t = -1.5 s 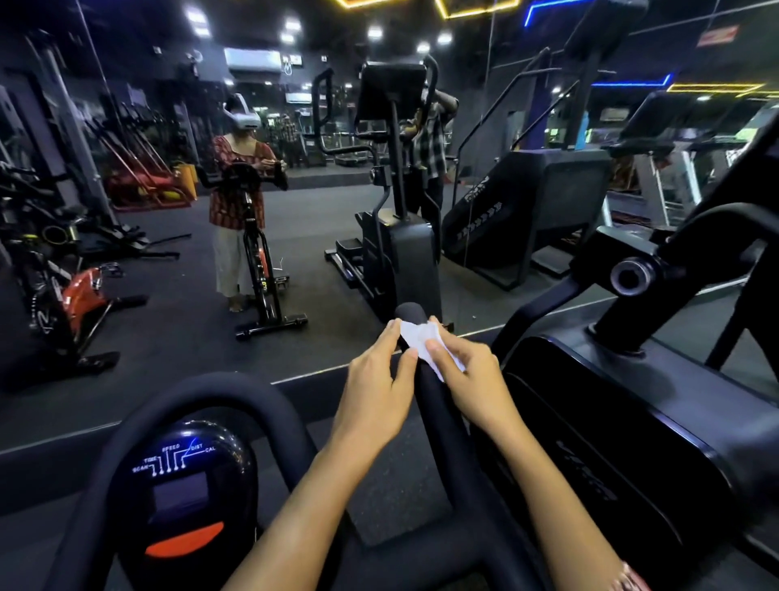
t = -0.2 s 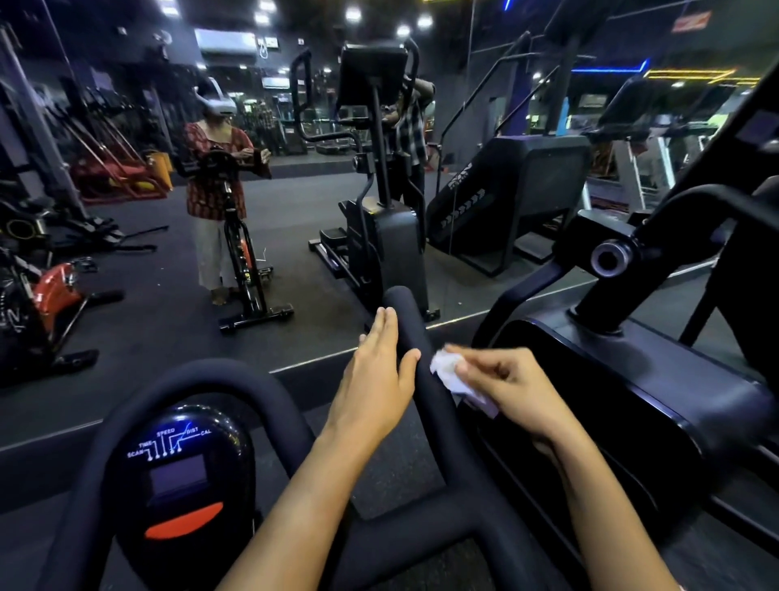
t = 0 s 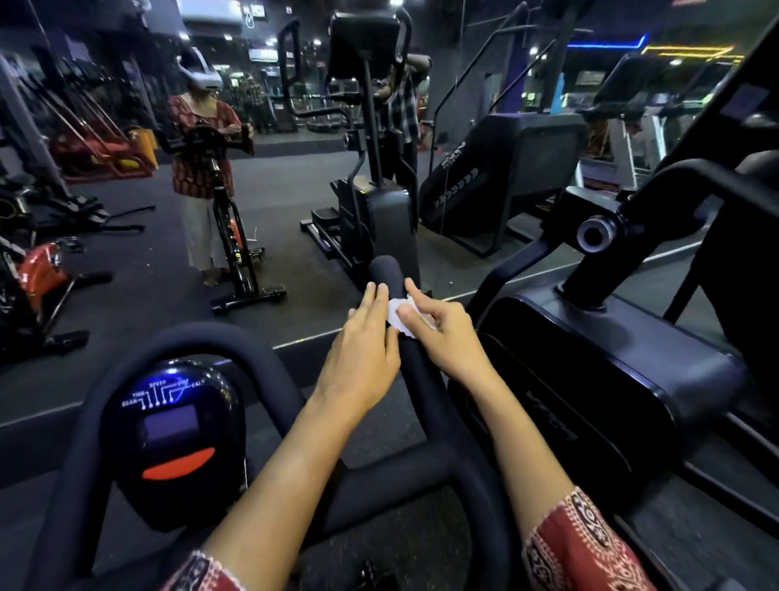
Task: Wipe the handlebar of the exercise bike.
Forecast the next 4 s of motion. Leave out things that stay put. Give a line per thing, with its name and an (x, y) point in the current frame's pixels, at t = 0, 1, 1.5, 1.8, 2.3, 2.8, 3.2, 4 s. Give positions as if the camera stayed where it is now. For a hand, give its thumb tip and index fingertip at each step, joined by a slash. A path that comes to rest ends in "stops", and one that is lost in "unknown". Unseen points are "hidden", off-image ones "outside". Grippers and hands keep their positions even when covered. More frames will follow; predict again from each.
white cleaning wipe: (405, 317) (444, 438) (429, 447) (385, 482) (369, 489) (349, 499) (297, 504) outside
left hand: (391, 326)/(381, 280) (400, 497)/(376, 443) (339, 533)/(332, 452) (302, 558)/(300, 468) (288, 576)/(290, 482) outside/(272, 545) outside/(100, 578) outside
right hand: (400, 308)/(397, 292) (456, 436)/(450, 391) (425, 473)/(418, 432) (365, 516)/(349, 494) (360, 533)/(343, 503) (360, 549)/(321, 507) (304, 546)/(288, 471) outside

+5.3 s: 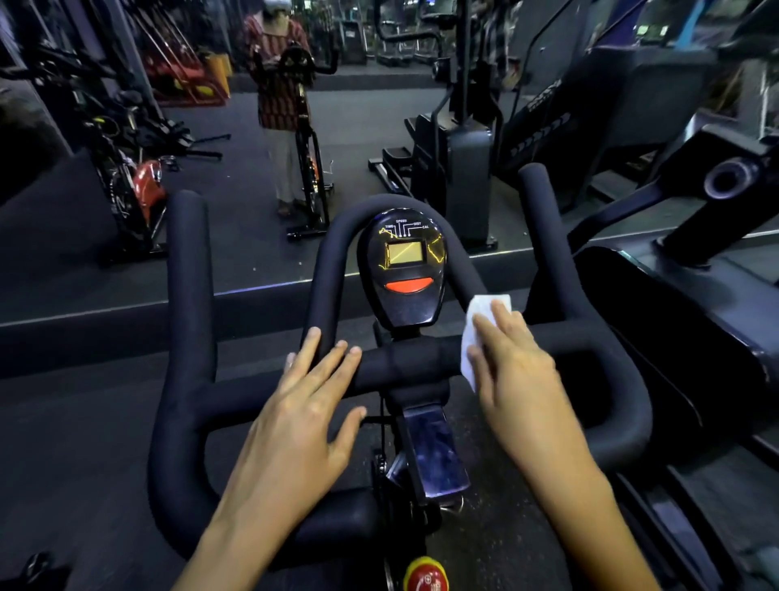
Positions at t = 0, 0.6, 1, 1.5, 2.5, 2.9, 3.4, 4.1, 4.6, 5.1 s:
white cleaning wipe: (486, 334) (479, 265) (424, 217) (444, 215) (343, 208) (344, 204) (322, 252) (329, 344) (374, 360) (438, 356)
left hand: (359, 405)/(351, 349) (353, 279)/(345, 257) (379, 203)/(390, 183) (379, 208)/(388, 187) (334, 287)/(328, 250) (330, 343)/(319, 297) (314, 375)/(307, 338) (321, 397)/(299, 347) (365, 402)/(341, 325) (372, 363)/(364, 328)
right hand: (470, 359)/(470, 322) (488, 265)/(482, 216) (428, 230)/(420, 194) (447, 222)/(444, 189) (339, 198)/(346, 200) (327, 228)/(322, 238) (316, 300)/(323, 288) (351, 387)/(312, 360) (392, 411)/(368, 371) (441, 378)/(415, 344)

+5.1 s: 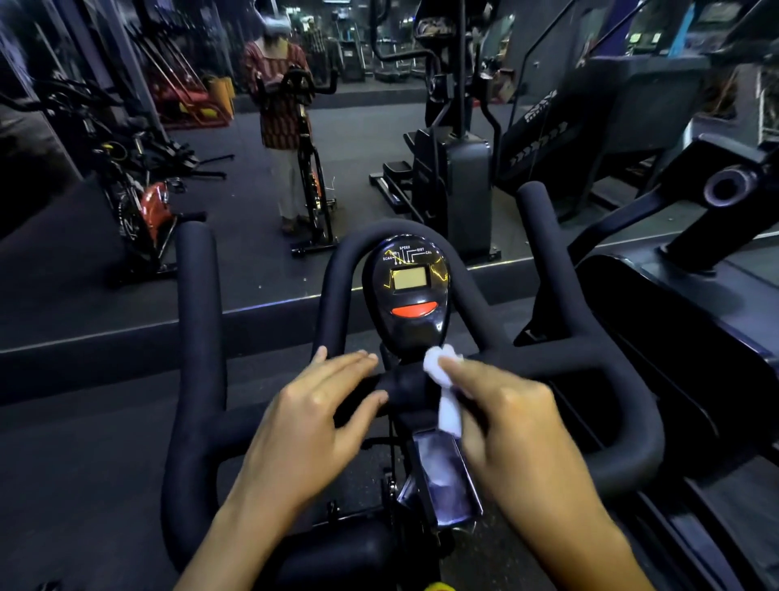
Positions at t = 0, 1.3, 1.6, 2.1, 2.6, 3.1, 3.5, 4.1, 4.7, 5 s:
white cleaning wipe: (446, 380) (407, 256) (399, 235) (388, 268) (436, 287) (439, 327) (427, 300) (402, 238) (401, 293) (416, 263)
left hand: (381, 388)/(372, 352) (373, 334)/(333, 265) (367, 341)/(333, 272) (362, 331)/(348, 282) (392, 312)/(369, 253) (384, 313)/(365, 255) (374, 314)/(362, 263) (354, 334)/(341, 273) (351, 348)/(337, 284) (355, 343)/(351, 289)
right hand: (450, 402)/(423, 369) (385, 316)/(365, 267) (376, 260)/(370, 223) (382, 297)/(385, 237) (433, 319)/(443, 265) (429, 350)/(439, 295) (412, 324)/(422, 275) (379, 267)/(382, 230) (393, 344)/(376, 304) (394, 289)/(407, 247)

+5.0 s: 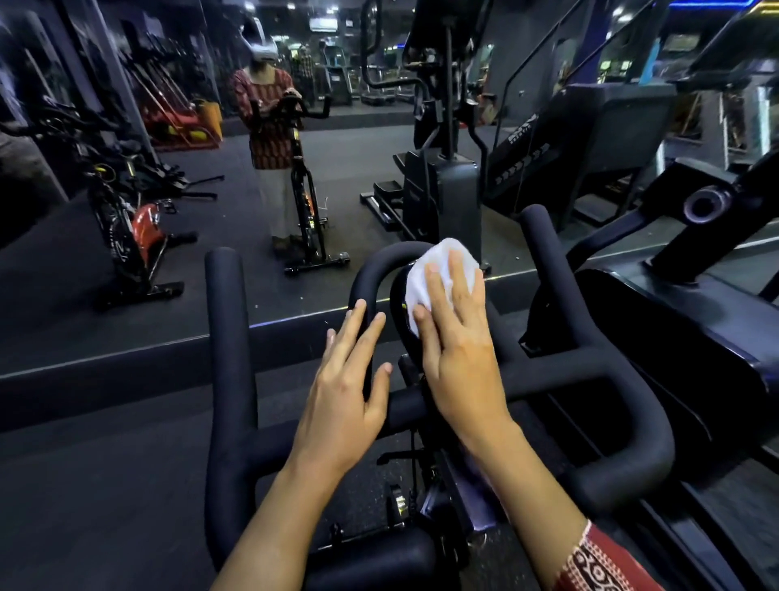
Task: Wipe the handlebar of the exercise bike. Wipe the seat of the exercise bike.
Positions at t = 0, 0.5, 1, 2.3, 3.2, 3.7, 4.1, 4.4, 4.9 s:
white cleaning wipe: (441, 283) (475, 371) outside hidden hidden hidden hidden hidden hidden
left hand: (387, 359)/(380, 309) (417, 389)/(432, 344) outside unknown
right hand: (421, 307)/(431, 268) (500, 400)/(515, 331) outside unknown

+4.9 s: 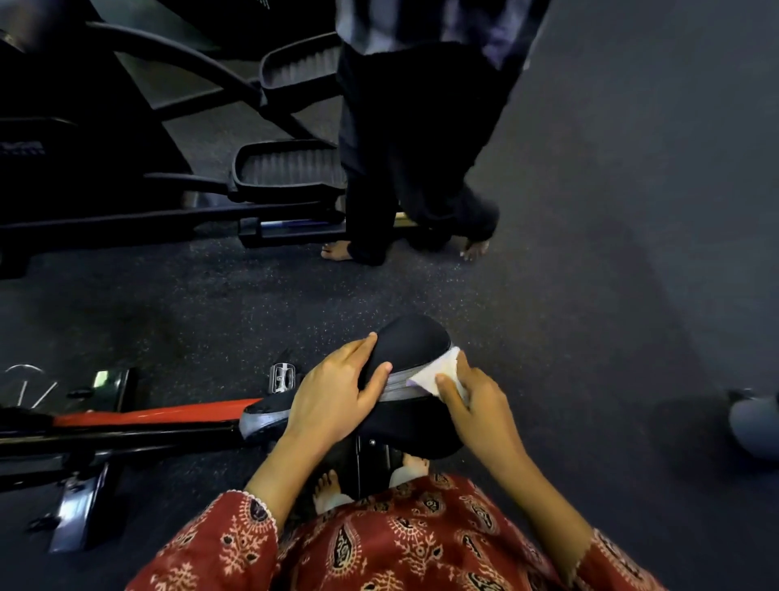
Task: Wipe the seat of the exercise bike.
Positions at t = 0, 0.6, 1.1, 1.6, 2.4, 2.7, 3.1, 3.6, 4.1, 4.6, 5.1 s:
white cleaning wipe: (441, 374) (414, 367) (420, 379) (432, 380) (374, 374) (287, 420) (312, 397) (342, 390) (384, 396) (399, 403) (444, 383)
left hand: (387, 359)/(374, 323) (358, 374)/(351, 363) (358, 372)/(349, 363) (358, 371)/(350, 361) (280, 418)/(273, 396) (237, 455)/(232, 427) (235, 448)/(230, 424) (247, 443)/(246, 413) (299, 435)/(305, 401) (334, 425)/(339, 390) (366, 409)/(365, 372)
right hand: (440, 366)/(456, 338) (407, 393)/(392, 376) (397, 426)/(385, 387) (420, 392)/(415, 347) (335, 368)/(348, 363) (248, 414)/(266, 401) (338, 429)/(285, 403) (364, 421)/(329, 387) (385, 438)/(365, 398) (398, 445)/(385, 406) (443, 371)/(451, 343)

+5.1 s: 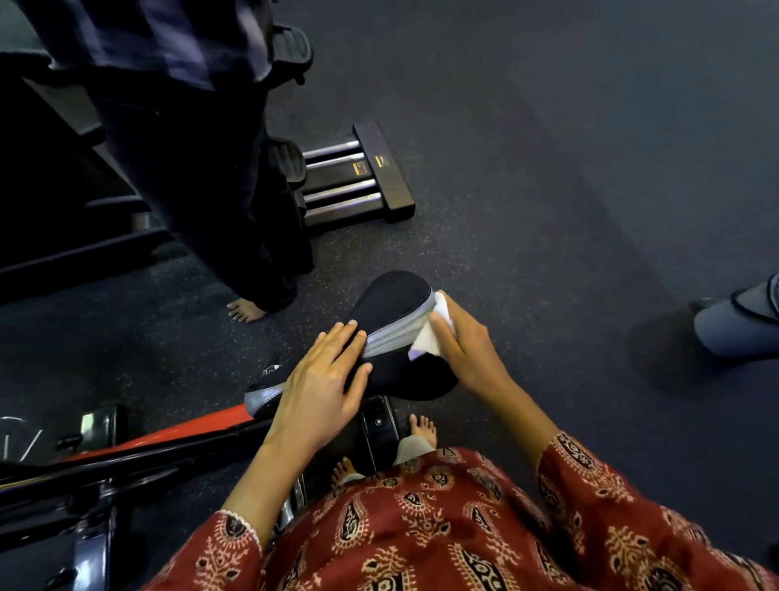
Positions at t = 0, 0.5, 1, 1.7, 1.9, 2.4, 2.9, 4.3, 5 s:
white cleaning wipe: (433, 329) (415, 314) (397, 304) (377, 309) (344, 352) (354, 333) (429, 310) (392, 351) (394, 332)
left hand: (365, 364)/(356, 333) (369, 356)/(354, 327) (351, 355)/(335, 332) (315, 364)/(306, 349) (305, 371)/(297, 356) (318, 361)/(310, 348) (354, 354)/(345, 331) (277, 405)/(271, 373) (270, 402)/(268, 375)
right hand: (430, 316)/(432, 292) (401, 311)/(413, 274) (384, 296)/(391, 265) (350, 294)/(363, 294) (312, 347)/(325, 344) (344, 350)/(339, 329) (418, 318)/(430, 286) (368, 386)/(366, 339) (393, 326)/(379, 297)

